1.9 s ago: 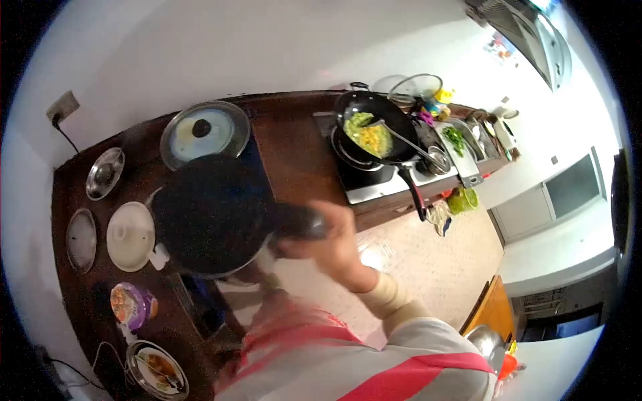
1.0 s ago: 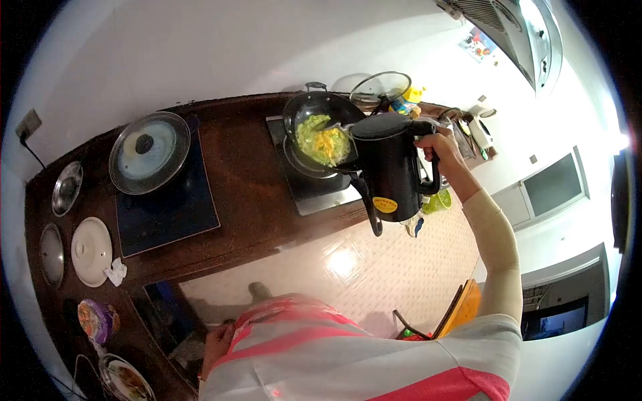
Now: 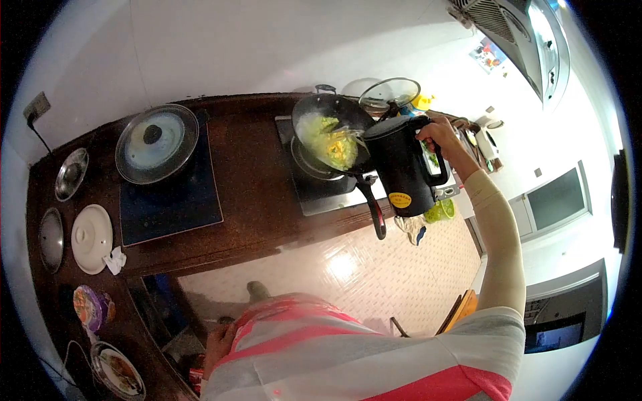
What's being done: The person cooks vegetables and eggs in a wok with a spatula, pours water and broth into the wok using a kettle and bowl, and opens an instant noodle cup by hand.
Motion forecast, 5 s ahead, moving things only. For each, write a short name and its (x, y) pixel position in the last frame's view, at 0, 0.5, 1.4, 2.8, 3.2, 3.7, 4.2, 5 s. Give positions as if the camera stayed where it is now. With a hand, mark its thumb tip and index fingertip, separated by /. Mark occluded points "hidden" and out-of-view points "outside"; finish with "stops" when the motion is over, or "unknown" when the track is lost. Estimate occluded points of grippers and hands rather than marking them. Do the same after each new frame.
black electric kettle: (400, 165) (405, 169) (422, 169) (71, 330) hidden hidden hidden hidden
left hand: (233, 326)/(236, 329) (235, 330)/(237, 332) (246, 323)/(243, 328) outside outside outside unknown
right hand: (419, 132)/(426, 135) (418, 134)/(423, 139) (435, 137)/(434, 133) unknown

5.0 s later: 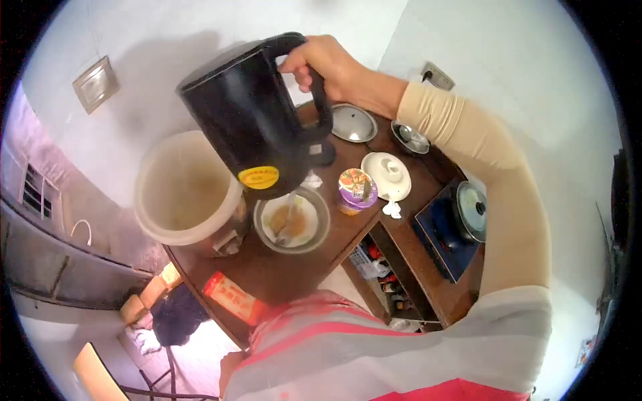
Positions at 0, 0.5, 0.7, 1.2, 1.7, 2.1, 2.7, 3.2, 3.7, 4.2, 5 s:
black electric kettle: (253, 118) (345, 117) (359, 128) (343, 132) stops
white ceramic inner pot: (189, 189) (189, 189) (189, 189) (189, 189) (189, 189) (190, 190) (183, 176) (229, 127) (414, 246) (468, 297) (490, 304)
right hand: (283, 67)/(297, 64) (374, 102)/(375, 99) (378, 115)/(378, 112) (363, 122)/(363, 118) (362, 128)/(373, 120) (237, 170)/(237, 173) (234, 158)/(232, 152) (332, 135)/(342, 97) (452, 293)/(456, 278) (489, 328)/(488, 322) (493, 340)/(484, 336)

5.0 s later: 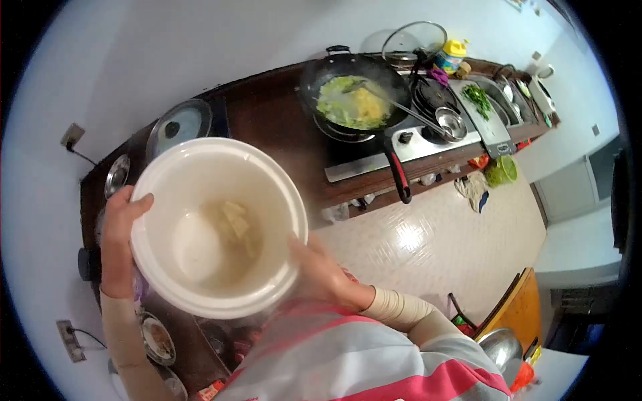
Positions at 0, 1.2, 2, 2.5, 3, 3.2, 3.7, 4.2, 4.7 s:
white ceramic inner pot: (219, 228) (321, 78) (322, 73) (330, 71) (323, 89) (288, 127) (238, 270) (249, 249) (259, 225)
left hand: (149, 196)/(153, 191) (326, 29)/(325, 33) (342, 33)/(342, 32) (353, 31)/(351, 29) (277, 47)/(245, 35) (213, 117)/(179, 105) (177, 298)/(166, 287) (211, 259)/(197, 254) (219, 241)/(204, 231)
right hand: (290, 235)/(283, 236) (361, 115)/(346, 116) (353, 116)/(341, 114) (360, 114)/(347, 113) (386, 100)/(377, 100) (371, 115)/(358, 109) (309, 231)/(301, 224) (275, 248)/(262, 244) (273, 241)/(271, 238)

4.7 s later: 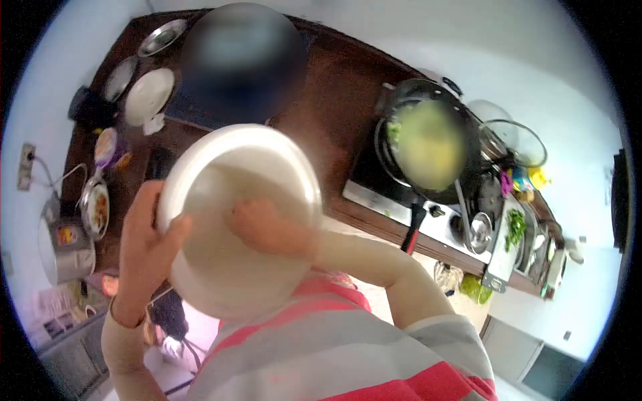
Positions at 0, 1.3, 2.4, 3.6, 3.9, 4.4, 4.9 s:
white ceramic inner pot: (241, 219) (26, 257) (44, 255) (47, 251) stops
right hand: (249, 220)/(249, 215) (25, 189)/(32, 182) (35, 219)/(40, 209) (59, 204)/(64, 196) (100, 199)/(101, 192) (102, 187)/(105, 187) (102, 188)/(104, 188)

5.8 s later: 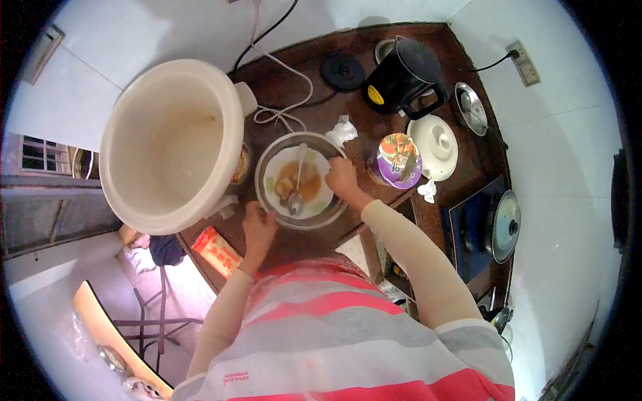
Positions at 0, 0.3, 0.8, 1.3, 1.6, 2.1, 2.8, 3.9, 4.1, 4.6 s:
white bowl with green pattern: (298, 182) (293, 183) (299, 182) (339, 243) (384, 291) (454, 344) (478, 338) (490, 341) (491, 343) (491, 347)
metal spoon: (299, 181) (299, 181) (299, 181) (299, 181) (299, 181) (451, 342) (457, 350) (468, 339) (471, 335) (470, 341)
left hand: (270, 210)/(260, 205) (270, 210)/(261, 204) (265, 210)/(257, 204) (304, 225)/(313, 223) (364, 271)/(367, 273) (457, 324)/(447, 324) (487, 322)/(484, 323) (501, 327)/(496, 324) (502, 331)/(497, 327) (502, 337)/(497, 334)
right hand: (331, 172)/(331, 170) (323, 177)/(326, 174) (332, 174)/(334, 168) (377, 232)/(377, 222) (419, 285)/(423, 277) (476, 334)/(477, 326) (473, 372)/(477, 369) (465, 371)/(467, 372) stops

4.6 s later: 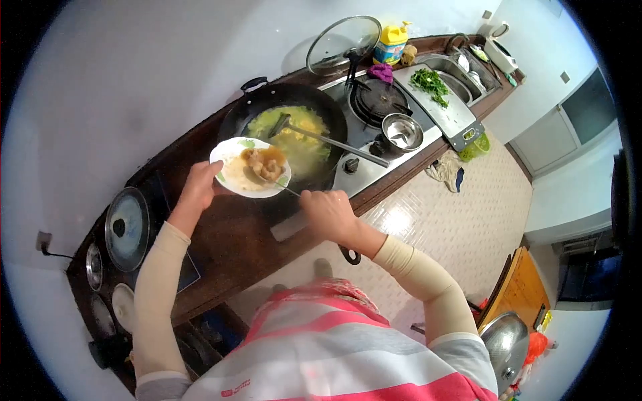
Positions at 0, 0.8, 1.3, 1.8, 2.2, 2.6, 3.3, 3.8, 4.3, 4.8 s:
white bowl with green pattern: (251, 167) (248, 155) (254, 154) (257, 141) (254, 152) (268, 167) (236, 180) (216, 184) (215, 191) (217, 184)
metal spoon: (279, 184) (285, 182) (251, 168) (280, 169) (253, 168) (254, 154) (212, 197) (192, 208) (197, 212) (200, 202)
long metal spatula: (328, 141) (328, 141) (328, 141) (328, 141) (328, 141) (328, 141) (328, 141) (338, 131) (318, 146) (318, 145)
left hand: (222, 161)/(229, 163) (225, 139)/(228, 142) (231, 131)/(232, 134) (245, 116)/(240, 119) (228, 143)/(231, 146) (241, 174)/(243, 168) (203, 185)/(212, 189) (181, 194)/(189, 193) (185, 204)/(192, 201) (189, 194)/(195, 194)
right hand: (312, 208)/(313, 204) (321, 193)/(320, 192) (300, 185)/(303, 193) (319, 186)/(318, 190) (337, 155)/(332, 147) (252, 122)/(248, 122) (304, 119)/(301, 112) (377, 154)/(363, 137) (352, 156)/(345, 157) (354, 157)/(347, 158)

